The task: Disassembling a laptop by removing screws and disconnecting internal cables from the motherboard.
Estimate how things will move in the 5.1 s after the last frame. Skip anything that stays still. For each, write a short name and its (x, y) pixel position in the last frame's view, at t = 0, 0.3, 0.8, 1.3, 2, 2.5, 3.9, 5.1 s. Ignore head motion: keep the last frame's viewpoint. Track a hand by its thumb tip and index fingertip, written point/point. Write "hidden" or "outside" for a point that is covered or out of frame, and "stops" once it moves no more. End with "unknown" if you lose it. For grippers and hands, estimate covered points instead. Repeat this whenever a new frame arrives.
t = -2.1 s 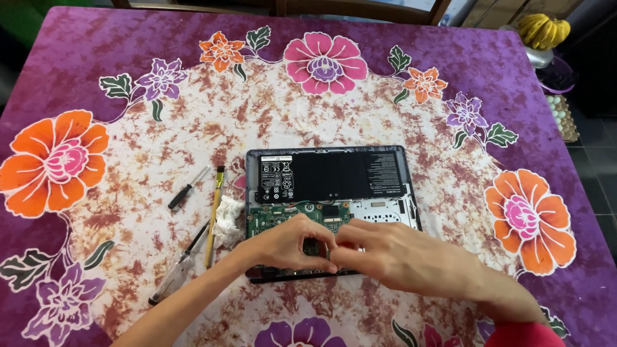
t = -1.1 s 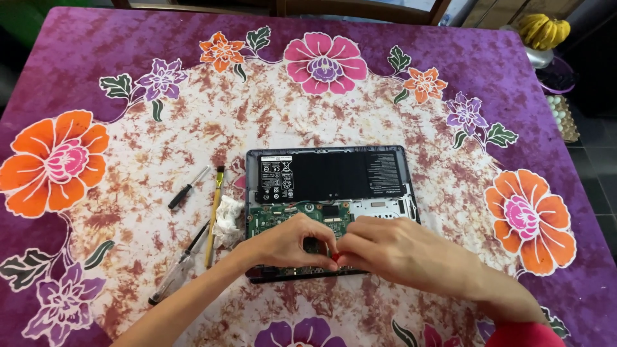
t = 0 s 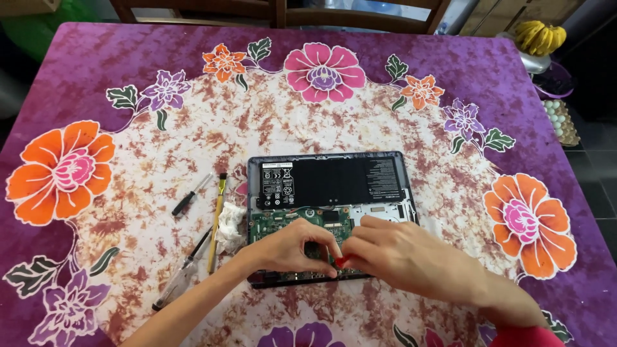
left hand: (336, 278)/(341, 266) (336, 275)/(340, 265) (336, 276)/(341, 263) (336, 276)/(339, 266) (335, 273)/(327, 261) (335, 278)/(334, 265) (334, 278)/(328, 264) (334, 279)/(322, 260)
right hand: (342, 263)/(355, 259) (341, 265)/(352, 253) (341, 261)/(347, 249) (342, 265)/(353, 256) (372, 257)/(335, 261) (339, 267)/(344, 253) (362, 264)/(344, 265) (361, 257)/(339, 260)

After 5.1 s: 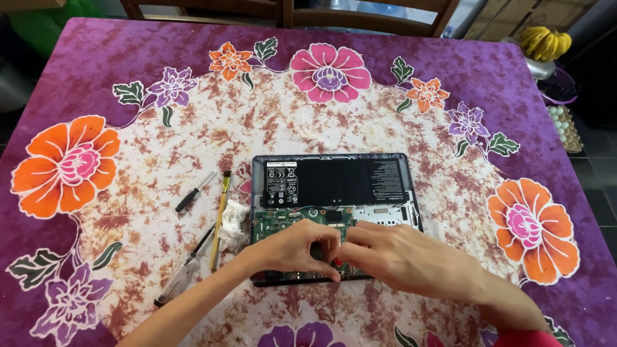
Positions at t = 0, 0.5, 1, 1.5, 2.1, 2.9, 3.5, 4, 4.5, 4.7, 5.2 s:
red-handled screwdriver: (338, 261) (360, 241) (359, 231) (364, 226) (365, 227) (361, 229) (358, 230) stops
left hand: (338, 280)/(326, 261) (338, 240)/(341, 240) (341, 253)/(341, 247) (339, 240)/(335, 238) (340, 237)/(342, 235) (335, 233)/(342, 232) (336, 235)/(341, 235) (335, 235)/(341, 235) (333, 229)/(342, 225) (340, 231)/(350, 220) (361, 241)/(358, 238)
right hand: (366, 259)/(345, 262) (356, 243)/(357, 236) (362, 229)/(374, 226) (363, 231)/(378, 227) (350, 234)/(368, 230) (355, 230)/(374, 234) (354, 230)/(373, 234) (352, 235)/(371, 240) (359, 242)/(371, 244) (359, 241)/(373, 248) (359, 236)/(376, 237)

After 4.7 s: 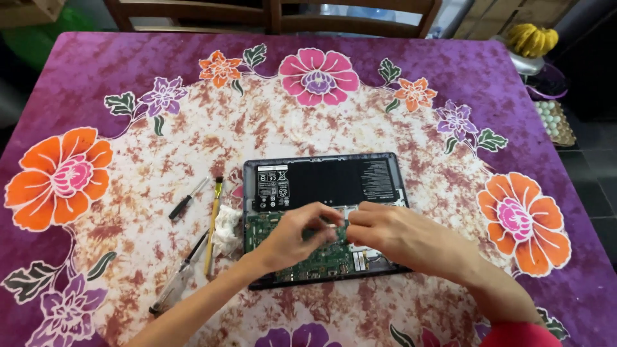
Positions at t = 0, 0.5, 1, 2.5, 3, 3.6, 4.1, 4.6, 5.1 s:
left hand: (332, 233)/(341, 221) (353, 241)/(350, 238) (353, 247)/(350, 240) (354, 242)/(355, 239) (355, 246)/(351, 244) stops
right hand: (349, 242)/(363, 247) (349, 236)/(366, 237) (345, 240)/(362, 239) (355, 235)/(363, 245) (357, 237)/(359, 247) (354, 242)/(366, 241) (371, 239)/(360, 241) (371, 240)/(360, 243) (347, 243)/(353, 233)

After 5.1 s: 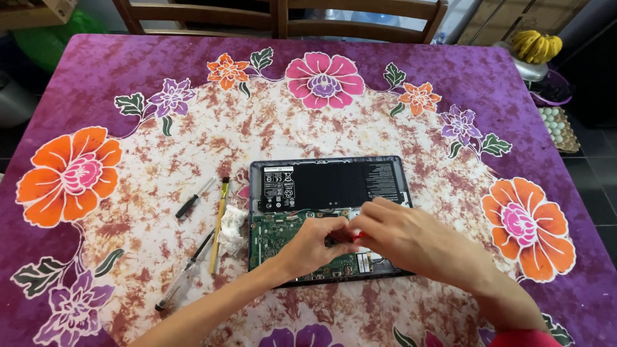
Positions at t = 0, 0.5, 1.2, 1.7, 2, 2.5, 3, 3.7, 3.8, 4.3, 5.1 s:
right hand: (353, 244)/(359, 234) (362, 236)/(375, 238) (360, 239)/(372, 238) (365, 237)/(381, 237) (358, 239)/(367, 231) (368, 235)/(374, 239) (382, 234)/(381, 241) (360, 242)/(365, 231) (371, 235)/(382, 239) (379, 233)/(377, 238) (382, 231)/(379, 238)

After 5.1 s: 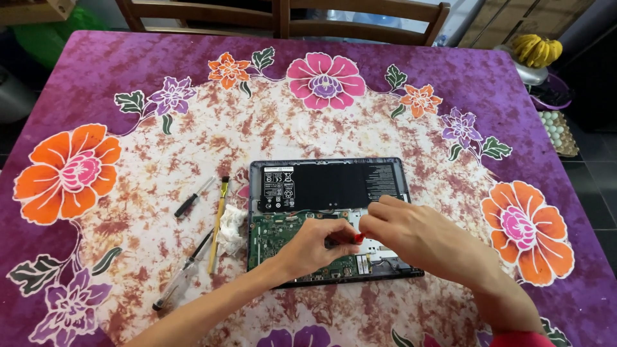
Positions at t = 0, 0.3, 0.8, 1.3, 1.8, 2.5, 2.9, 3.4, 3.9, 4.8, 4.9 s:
right hand: (383, 233)/(380, 240) (367, 232)/(382, 236) (390, 232)/(381, 242) (387, 234)/(375, 242) (368, 234)/(365, 238) (363, 234)/(366, 232) (362, 233)/(366, 230) (363, 235)/(366, 235) (365, 235)/(370, 237) (362, 236)/(368, 233) (371, 231)/(369, 236)

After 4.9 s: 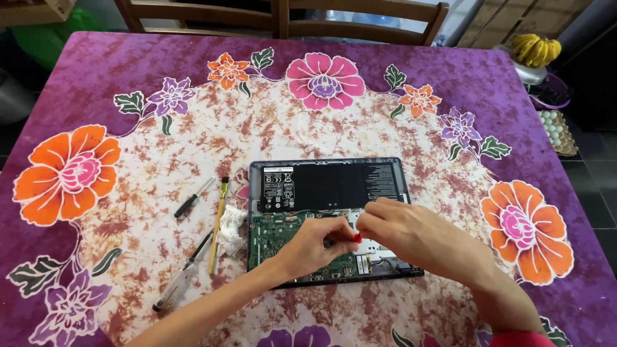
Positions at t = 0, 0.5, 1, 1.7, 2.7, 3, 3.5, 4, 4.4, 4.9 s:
right hand: (370, 232)/(369, 237) (360, 234)/(371, 234) (358, 243)/(377, 235) (382, 239)/(373, 245) (377, 237)/(373, 243) (355, 244)/(369, 237) stops

